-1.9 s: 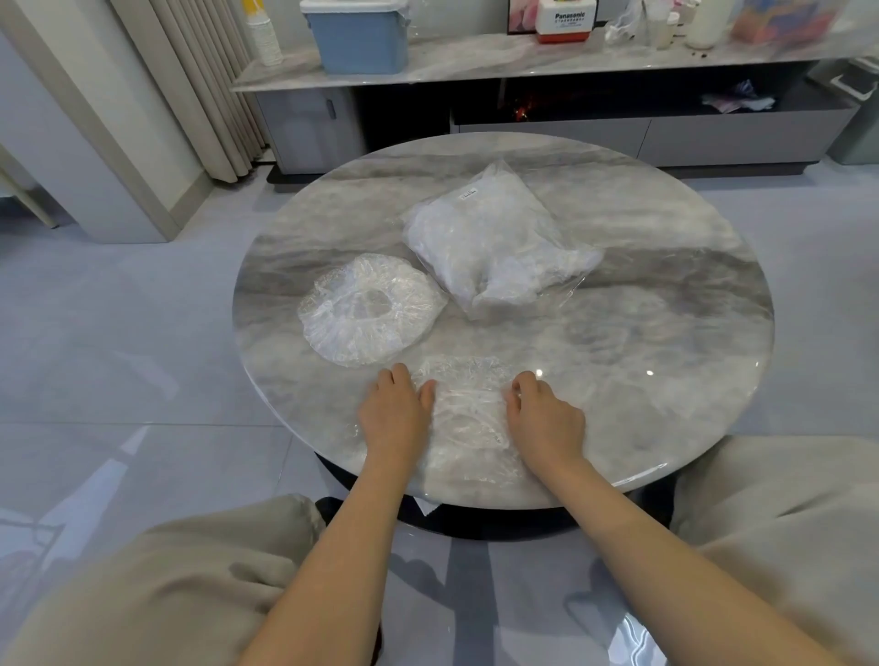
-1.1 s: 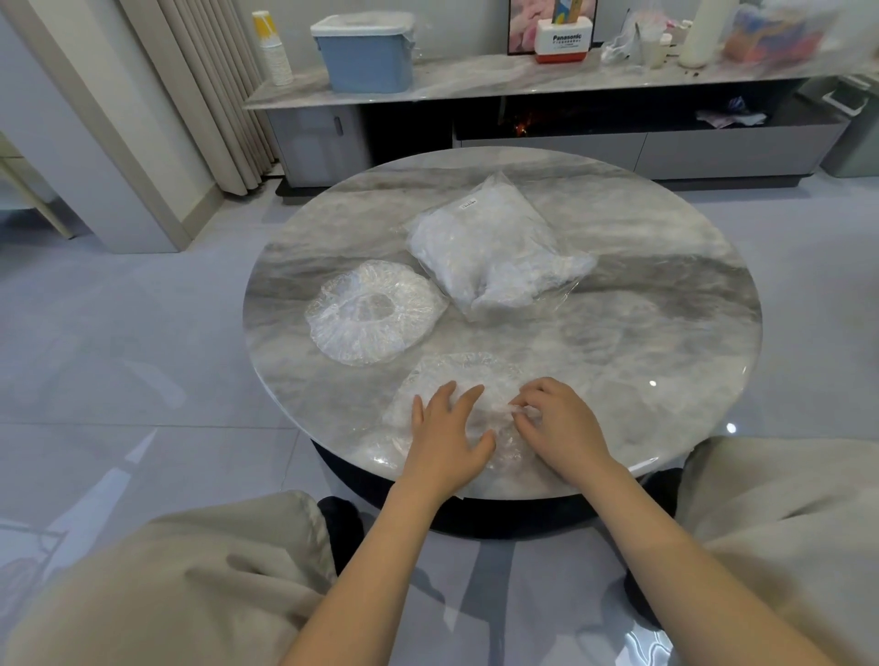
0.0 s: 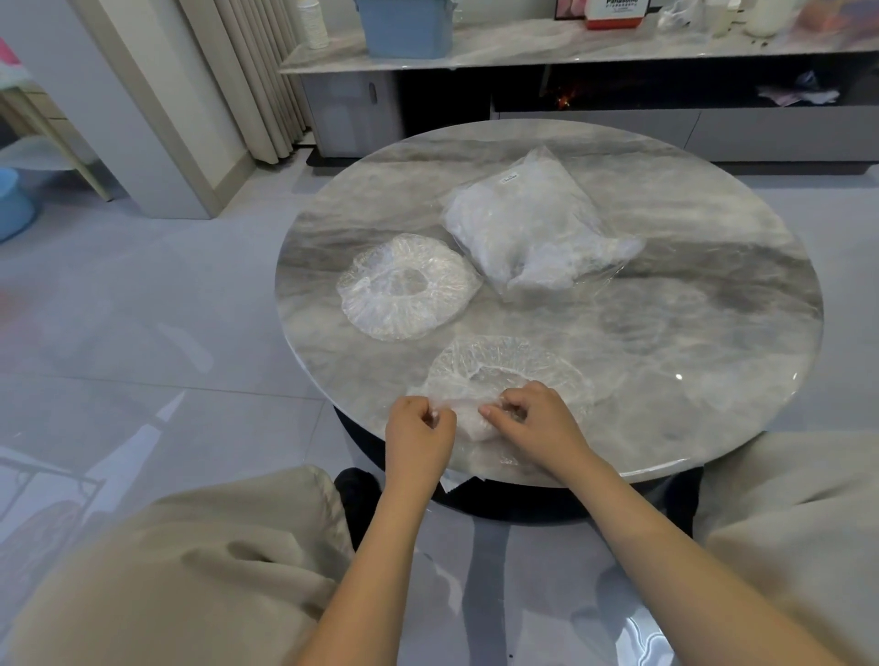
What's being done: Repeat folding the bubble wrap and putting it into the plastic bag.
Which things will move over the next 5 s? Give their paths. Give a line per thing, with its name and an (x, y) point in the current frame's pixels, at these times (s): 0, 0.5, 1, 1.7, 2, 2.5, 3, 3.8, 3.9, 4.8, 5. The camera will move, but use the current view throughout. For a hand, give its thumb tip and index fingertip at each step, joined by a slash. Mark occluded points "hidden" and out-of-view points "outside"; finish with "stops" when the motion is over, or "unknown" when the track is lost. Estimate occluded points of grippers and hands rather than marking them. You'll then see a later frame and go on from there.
clear crinkled plastic wrap: (464, 416) (457, 413) (465, 409) (447, 395) (458, 356) (539, 296) (573, 261) (543, 274) (535, 273) (509, 233) (514, 226)
clear plastic bag of wraps: (532, 227) (532, 227) (532, 227) (532, 227) (532, 227) (532, 227) (532, 227) (528, 212) (529, 209) (494, 196) (501, 191)
left hand: (443, 411)/(431, 432) (438, 411)/(434, 391) (448, 409)/(449, 403) (425, 388)/(426, 389) (435, 336)/(438, 338) (518, 277)/(520, 274) (532, 273)/(505, 252) (510, 257)/(514, 254) (507, 258)/(513, 254) (498, 261)/(503, 261) (502, 267)/(510, 267)
right hand: (480, 408)/(499, 425) (467, 391)/(491, 400) (462, 423)/(451, 392) (449, 384)/(454, 357) (453, 365)/(450, 342) (538, 298)/(535, 296) (581, 263)/(584, 270) (538, 264)/(543, 261) (529, 264)/(537, 257) (499, 247)/(499, 238) (497, 227)/(513, 226)

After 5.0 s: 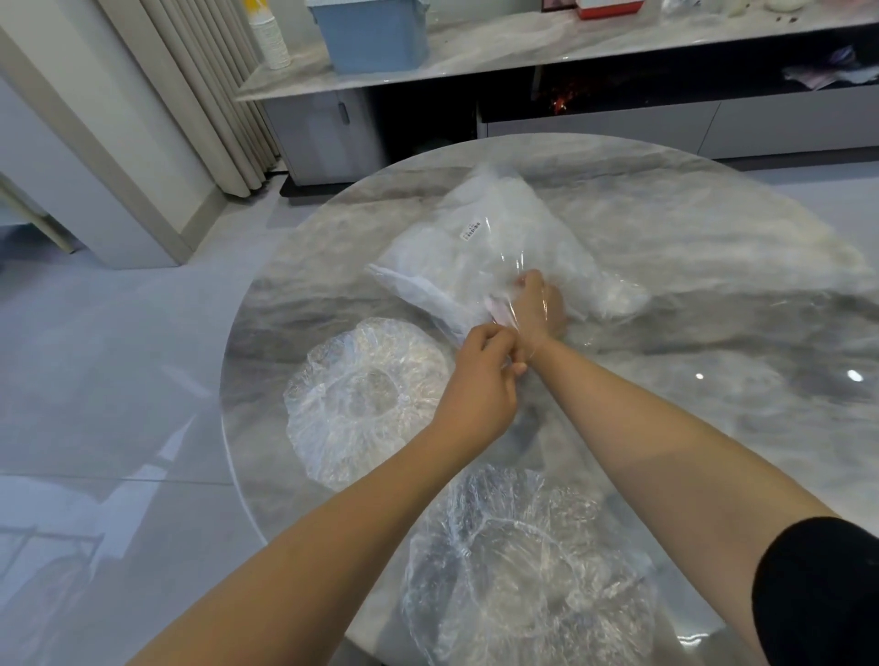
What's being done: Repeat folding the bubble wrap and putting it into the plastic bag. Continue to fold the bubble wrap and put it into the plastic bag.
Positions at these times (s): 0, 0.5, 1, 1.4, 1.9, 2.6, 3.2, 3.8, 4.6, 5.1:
clear crinkled plastic wrap: (527, 570) (527, 570) (527, 570) (532, 576) (525, 566) (515, 533) (511, 546) (520, 528) (511, 556) (509, 572)
clear plastic bag of wraps: (494, 254) (495, 263) (502, 272) (505, 284) stops
left hand: (504, 363)/(513, 363) (486, 344)/(486, 342) (499, 370)/(488, 354) (535, 513)/(526, 479) (495, 638)/(493, 577) (508, 635)/(503, 550) (457, 534)/(445, 555) (432, 504)/(443, 488) (542, 626)/(576, 556) (538, 632)/(516, 659)
right hand: (492, 290)/(512, 285) (487, 308)/(519, 278) (528, 358)/(547, 322) (549, 447)/(543, 410) (583, 627)/(575, 595) (553, 596)/(550, 575) (570, 533)/(595, 560) (584, 515)/(603, 507) (580, 599)/(585, 626) (580, 663)/(538, 616)

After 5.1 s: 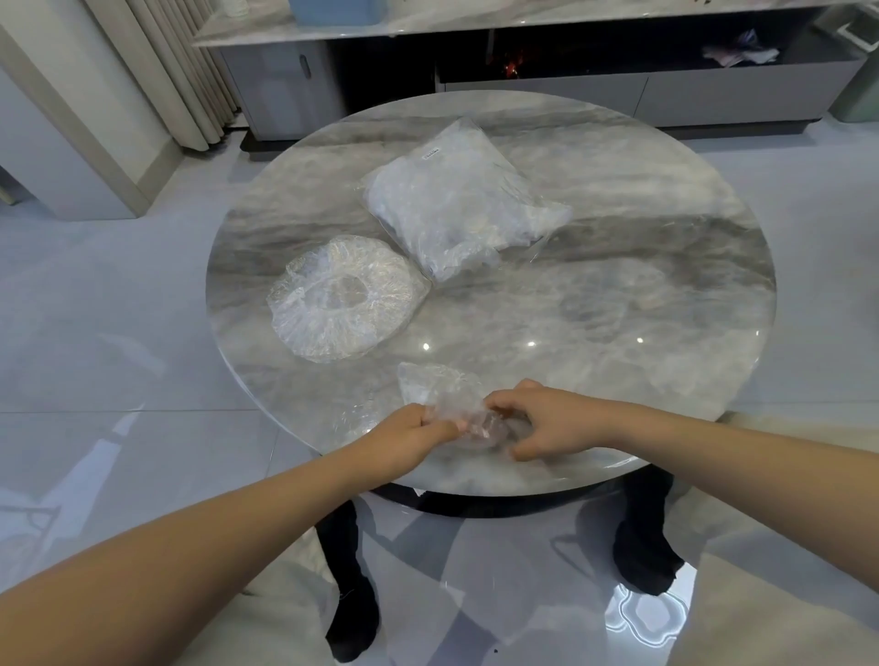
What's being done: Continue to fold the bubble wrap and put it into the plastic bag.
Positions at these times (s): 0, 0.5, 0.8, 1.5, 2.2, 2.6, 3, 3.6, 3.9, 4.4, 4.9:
clear crinkled plastic wrap: (457, 405) (451, 401) (475, 414) (472, 412) (461, 401) (469, 416) (470, 413) (460, 405) (465, 400) (472, 293) (480, 250)
clear plastic bag of wraps: (459, 199) (459, 199) (459, 199) (459, 199) (459, 199) (459, 199) (459, 199) (459, 199) (459, 199) (459, 199) (453, 182)
left hand: (475, 420)/(461, 451) (442, 388)/(414, 365) (469, 426)/(469, 362) (455, 415)/(474, 395) (434, 388)/(442, 366) (471, 447)/(462, 390) (474, 451)/(465, 380) (452, 398)/(455, 378) (458, 409)/(440, 398) (470, 295)/(454, 278) (452, 259)/(431, 240)
right hand: (507, 453)/(477, 425) (470, 396)/(497, 417) (489, 405)/(497, 403) (479, 433)/(471, 404) (466, 386)/(485, 385) (478, 417)/(474, 391) (486, 419)/(468, 368) (466, 414)/(463, 372) (468, 410)/(460, 364) (477, 295)/(471, 270) (509, 253)/(508, 249)

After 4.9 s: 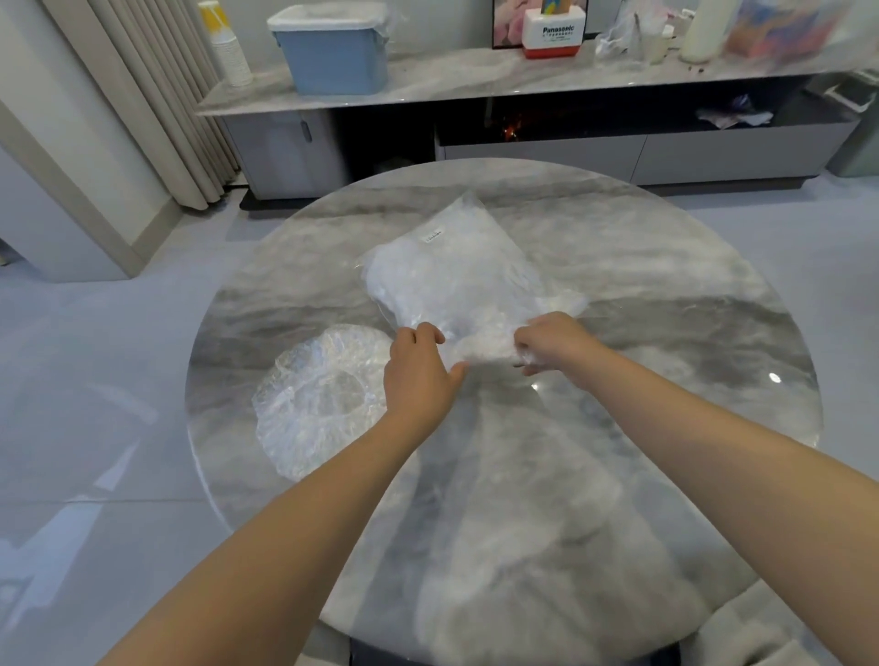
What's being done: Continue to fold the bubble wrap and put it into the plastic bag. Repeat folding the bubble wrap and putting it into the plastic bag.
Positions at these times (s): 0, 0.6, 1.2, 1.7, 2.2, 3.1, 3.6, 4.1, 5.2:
clear crinkled plastic wrap: (492, 347) (457, 329) (444, 317) (434, 297) hidden hidden hidden hidden hidden
clear crinkled plastic wrap: (330, 398) (330, 398) (330, 398) (330, 398) (330, 398) (341, 392) (406, 486) (440, 495) (488, 517)
clear crinkled plastic wrap: hidden hidden hidden hidden hidden hidden (387, 559) (468, 602) (468, 602)
left hand: (461, 357)/(437, 335) (438, 361)/(424, 330) (436, 366)/(431, 346) (435, 371)/(432, 351) (442, 368)/(424, 344) (340, 448)/(351, 448) (467, 512)/(465, 512) (511, 544)/(473, 475) (433, 484)/(428, 478)
right hand: (524, 349)/(524, 349) (466, 334)/(456, 299) (432, 345)/(422, 321) (422, 323)/(415, 288) (456, 358)/(444, 325) (491, 508)/(477, 477) (493, 509)/(463, 438) (491, 474)/(477, 462) (570, 505)/(560, 476)

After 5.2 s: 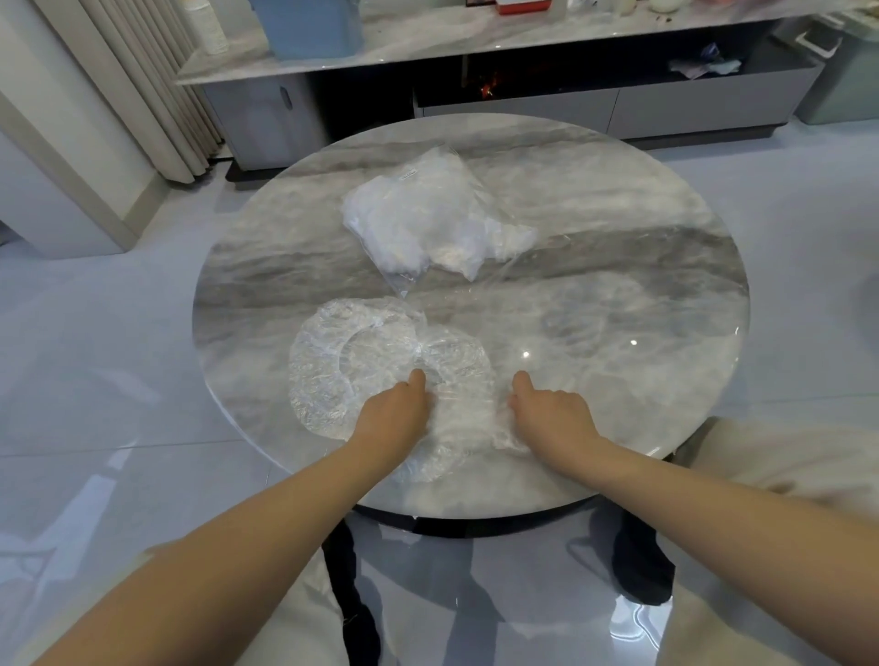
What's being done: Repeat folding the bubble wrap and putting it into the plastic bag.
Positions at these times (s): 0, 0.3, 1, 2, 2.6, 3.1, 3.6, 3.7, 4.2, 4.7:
clear crinkled plastic wrap: (464, 419) (464, 420) (501, 453) (465, 443) (477, 441) (459, 449) (466, 446) (463, 444) (466, 443) (457, 411)
left hand: (415, 391)/(411, 388) (386, 434)/(397, 410) (478, 473)/(478, 407) (461, 420)/(448, 460) (466, 447)/(469, 411) (480, 471)/(468, 402) (473, 468)/(467, 403) (471, 463)/(462, 399) (469, 471)/(458, 434) (438, 399)/(425, 426)
right hand: (532, 400)/(524, 380) (542, 432)/(532, 404) (515, 415)/(521, 422) (467, 455)/(504, 449) (475, 423)/(504, 433) (476, 450)/(463, 429) (485, 454)/(475, 393) (476, 451)/(469, 394) (481, 442)/(491, 458) (462, 404)/(477, 401)

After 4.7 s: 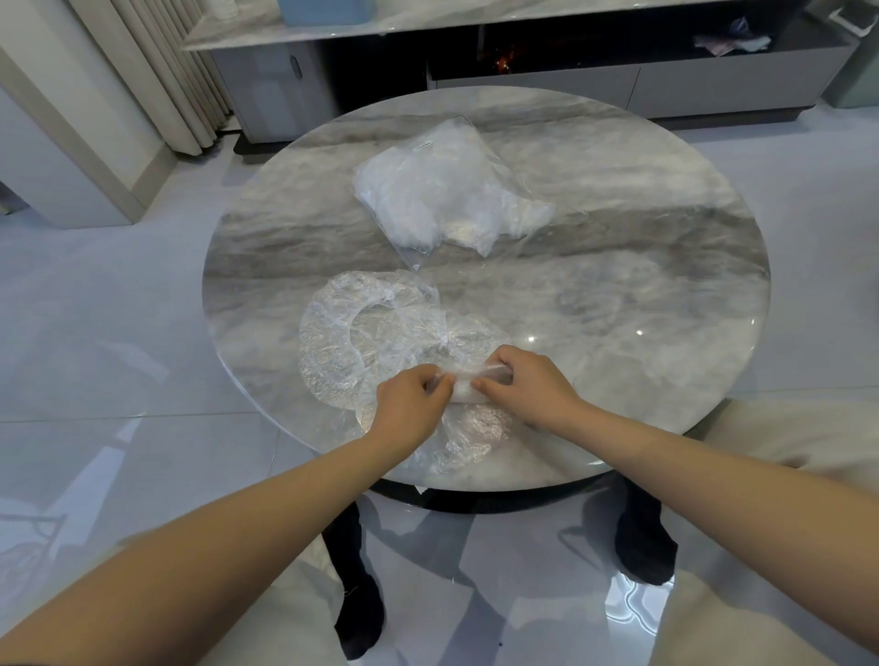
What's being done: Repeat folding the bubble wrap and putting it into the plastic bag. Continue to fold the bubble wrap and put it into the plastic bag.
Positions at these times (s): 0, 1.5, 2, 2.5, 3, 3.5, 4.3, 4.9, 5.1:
clear crinkled plastic wrap: (468, 383) (478, 262) (482, 280) (490, 259) (454, 223) (432, 209) hidden hidden hidden
clear crinkled plastic wrap: (439, 391) (439, 391) (439, 391) (439, 391) (439, 391) (439, 391) (444, 389) (457, 379) (449, 377)
clear plastic bag of wraps: (446, 191) (446, 191) (446, 191) (446, 191) (443, 179) (419, 172) (430, 186) stops
left hand: (448, 372)/(435, 398) (473, 252)/(471, 273) (468, 260)/(474, 266) (447, 262)/(441, 238) (447, 265)/(433, 217) (437, 268)/(424, 221) (460, 367)/(451, 336) (459, 446)/(461, 391) (460, 458)/(465, 392)
right hand: (472, 378)/(487, 375) (485, 246)/(498, 261) (473, 259)/(476, 252) (494, 241)/(487, 237) (461, 223)/(463, 203) (427, 213)/(431, 199) (491, 337)/(478, 313) (495, 432)/(475, 395) (485, 406)/(477, 402)

